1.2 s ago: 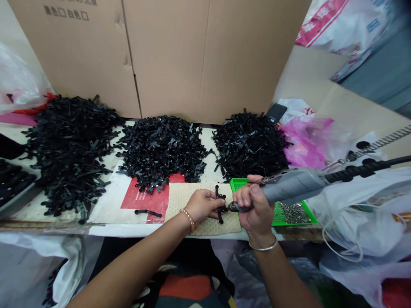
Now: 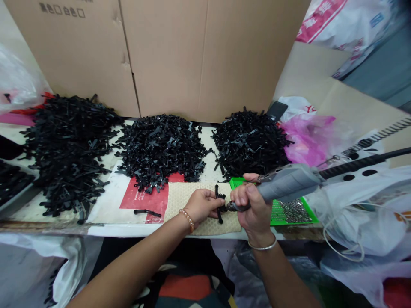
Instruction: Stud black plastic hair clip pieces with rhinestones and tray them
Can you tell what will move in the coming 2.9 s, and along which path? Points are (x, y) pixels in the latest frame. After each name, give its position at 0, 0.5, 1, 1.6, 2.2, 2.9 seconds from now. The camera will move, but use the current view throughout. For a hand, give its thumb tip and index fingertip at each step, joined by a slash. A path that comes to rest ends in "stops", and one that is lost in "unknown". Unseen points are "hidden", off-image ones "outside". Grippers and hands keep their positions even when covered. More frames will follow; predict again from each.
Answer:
gray corded electric driver tool: (283, 185) (274, 183) (321, 162) (283, 159) (283, 159) (283, 170)
right hand: (248, 184)/(247, 178) (239, 189)/(237, 187) (289, 160)/(286, 158) (262, 158)/(262, 157) (260, 159)/(261, 160) (252, 171)/(249, 167)

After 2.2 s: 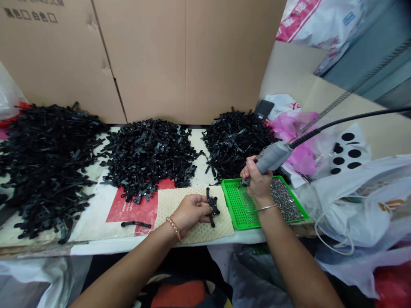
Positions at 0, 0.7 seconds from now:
gray corded electric driver tool: (270, 158) (267, 172)
right hand: (247, 160)/(249, 160) (237, 175)/(235, 170)

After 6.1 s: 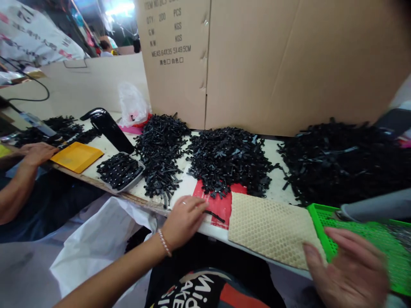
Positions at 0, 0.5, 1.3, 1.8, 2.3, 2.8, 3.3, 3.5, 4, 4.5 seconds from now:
single black plastic strip: (215, 216) (204, 210) hidden hidden hidden (189, 201) stops
black plastic clip assembly: hidden hidden (194, 206) (164, 207) (181, 199) (228, 214) (237, 220) (237, 219) (232, 224) (230, 217)
left hand: (201, 213)/(208, 206) (205, 213)/(206, 211) (194, 206)/(202, 213) (170, 205)/(166, 206) (174, 212)/(176, 204) (223, 219)/(226, 215) (244, 222)/(241, 217) (244, 223)/(244, 220) (233, 219)/(236, 216) (238, 220)/(236, 218)
right hand: (305, 242)/(331, 235) (221, 199)/(215, 196) (292, 182)/(287, 179) (289, 181)/(287, 178) (220, 210)/(213, 188) (247, 221)/(241, 211) (252, 228)/(249, 221) (252, 228)/(250, 222) (236, 234)/(233, 220) (259, 231)/(256, 223)

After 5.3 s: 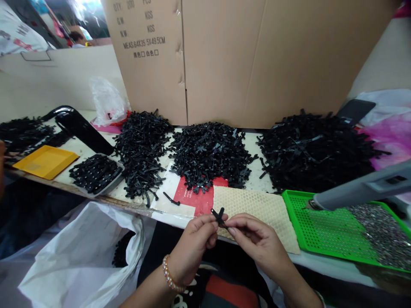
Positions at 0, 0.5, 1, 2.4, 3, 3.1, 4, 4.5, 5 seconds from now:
black plastic clip assembly: (219, 219) (216, 212) (215, 210) (229, 223) (235, 229) (235, 227) (234, 224) (232, 217) (232, 220)
left hand: (221, 222)/(221, 231) (216, 202)/(218, 211) (217, 199)/(220, 209) (233, 223)/(236, 229) (240, 232)/(240, 246) (240, 231)/(241, 242) (241, 226)/(239, 234) stops
right hand: (231, 228)/(225, 226) (247, 184)/(242, 182) (246, 184)/(242, 186) (243, 215)/(239, 212) (236, 215)/(234, 215) (236, 213)/(234, 214) (236, 210)/(234, 211) (236, 215)/(231, 196) (236, 215)/(233, 202)

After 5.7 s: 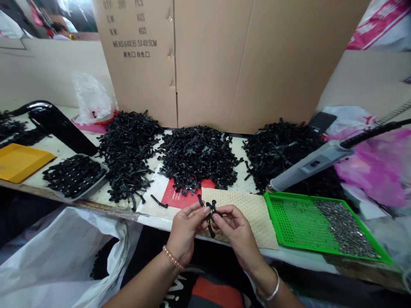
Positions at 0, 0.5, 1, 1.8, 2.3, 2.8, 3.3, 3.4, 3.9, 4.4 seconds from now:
gray corded electric driver tool: (308, 166) (308, 166) (348, 173) (393, 231) (394, 229) (392, 226) (406, 216) (402, 207) (357, 192) (357, 192)
black plastic clip assembly: (209, 214) (221, 218) (273, 217) stops
left hand: (212, 209)/(204, 203) (229, 223)/(223, 219) (284, 215)/(274, 216) (286, 218)/(274, 217) stops
right hand: (215, 216)/(217, 213) (227, 228)/(226, 225) (308, 182)/(327, 167) (329, 218)/(331, 214) (328, 216)/(331, 214) (324, 216)/(328, 213) (328, 214)/(339, 202) (322, 214)/(329, 198) (287, 217)/(280, 214) (308, 233)/(289, 220)

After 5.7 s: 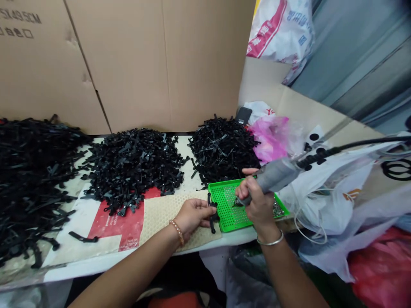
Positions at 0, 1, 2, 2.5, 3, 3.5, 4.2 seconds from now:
gray corded electric driver tool: (271, 177) (270, 191) (290, 183) (261, 173) (260, 174) (248, 172) (278, 198)
right hand: (248, 176)/(247, 172) (247, 189)/(248, 187) (261, 179)/(256, 172) (240, 172)/(238, 170) (238, 173)/(236, 170) (227, 175)/(227, 175) (254, 194)/(254, 191)

